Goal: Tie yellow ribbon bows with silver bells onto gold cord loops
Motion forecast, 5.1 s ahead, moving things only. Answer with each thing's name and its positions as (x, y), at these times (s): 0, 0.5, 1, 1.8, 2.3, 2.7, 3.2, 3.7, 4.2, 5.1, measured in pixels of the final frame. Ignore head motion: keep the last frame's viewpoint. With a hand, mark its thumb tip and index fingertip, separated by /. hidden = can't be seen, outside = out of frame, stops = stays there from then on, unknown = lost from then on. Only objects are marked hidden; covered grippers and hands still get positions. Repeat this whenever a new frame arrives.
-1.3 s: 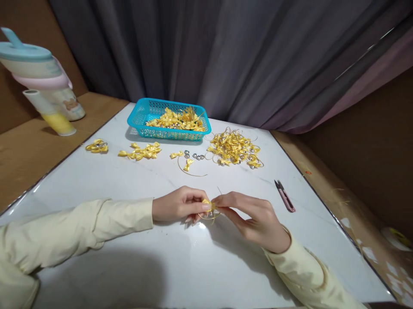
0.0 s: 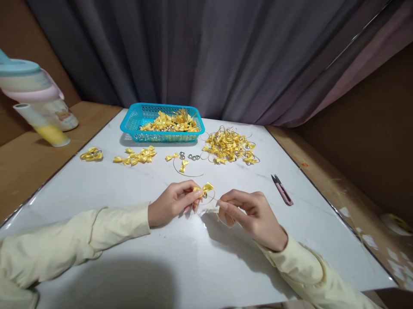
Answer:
yellow ribbon bow with silver bell and gold cord loop: (205, 190) (196, 177) (198, 178) (204, 189) (205, 189) (206, 191) (207, 196) stops
left hand: (203, 192)/(199, 201) (198, 178)/(195, 188) (199, 180)/(197, 190) (201, 192)/(200, 201) (202, 192)/(200, 201) (203, 194)/(201, 202) (206, 199)/(201, 208) stops
right hand: (219, 203)/(220, 215) (222, 228)/(209, 233) (213, 209)/(209, 217) (216, 199)/(212, 205) (216, 196)/(213, 203) (216, 196)/(213, 202) (216, 198)/(214, 206) stops

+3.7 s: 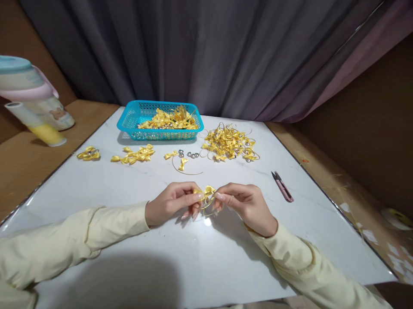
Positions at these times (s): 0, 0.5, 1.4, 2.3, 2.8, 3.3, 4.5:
right hand: (215, 195)/(215, 203) (216, 195)/(216, 202) (216, 195)/(216, 204) (212, 198)/(214, 206) (210, 199)/(215, 205) (216, 189)/(217, 179) (206, 210)/(207, 219)

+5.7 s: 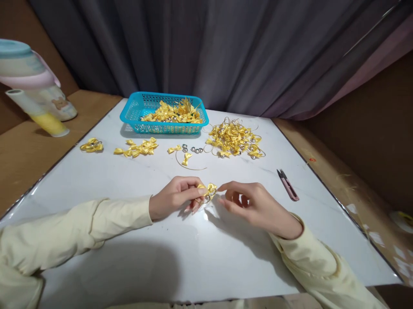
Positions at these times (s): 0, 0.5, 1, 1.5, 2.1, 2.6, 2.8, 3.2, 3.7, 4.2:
yellow ribbon bow with silver bell and gold cord loop: (208, 190) (209, 190) (209, 194) (205, 198) (208, 197) (207, 196) (206, 196) (208, 197) (209, 198) (210, 201)
left hand: (208, 189)/(203, 200) (210, 189)/(203, 200) (211, 194)/(202, 204) (209, 201)/(203, 209) (210, 196)/(202, 204) (211, 195)/(200, 204) (209, 196)/(201, 204) (211, 196)/(201, 205) (211, 198)/(200, 206) (212, 202)/(201, 211)
right hand: (220, 200)/(218, 198) (217, 203)/(224, 219) (214, 203)/(217, 216) (213, 200)/(203, 195) (218, 195)/(221, 185) (213, 199)/(222, 196) (205, 193)/(215, 204) (231, 169)/(242, 190) (287, 155)/(291, 181) (263, 152)/(250, 159)

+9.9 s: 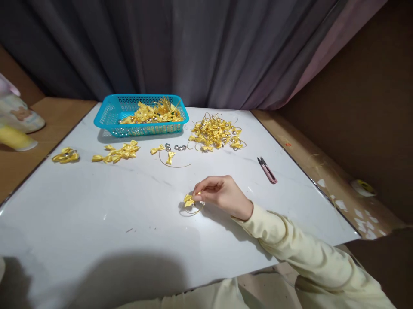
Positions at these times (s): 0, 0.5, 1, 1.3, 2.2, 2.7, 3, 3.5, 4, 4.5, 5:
yellow ribbon bow with silver bell and gold cord loop: (190, 200) (188, 202) (189, 202) (193, 197) (194, 194) (198, 188) (196, 184) stops
right hand: (192, 199)/(195, 195) (191, 202)/(195, 196) (192, 199)/(195, 196) (197, 193)/(197, 193) (200, 190)/(198, 189) (213, 169)/(209, 169) (225, 162)/(217, 151) (212, 177)/(203, 176) (213, 173)/(213, 169) (199, 190)/(198, 206) (198, 193)/(199, 209)

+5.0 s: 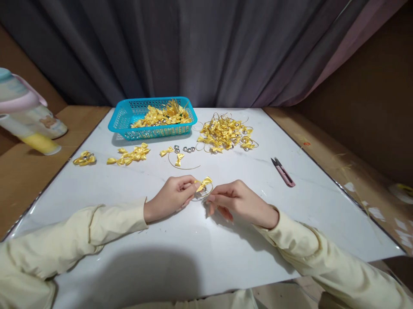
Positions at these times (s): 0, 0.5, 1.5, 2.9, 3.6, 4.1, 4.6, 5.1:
right hand: (208, 198)/(209, 214) (209, 198)/(210, 214) (205, 196)/(205, 210) (207, 197)/(207, 207) stops

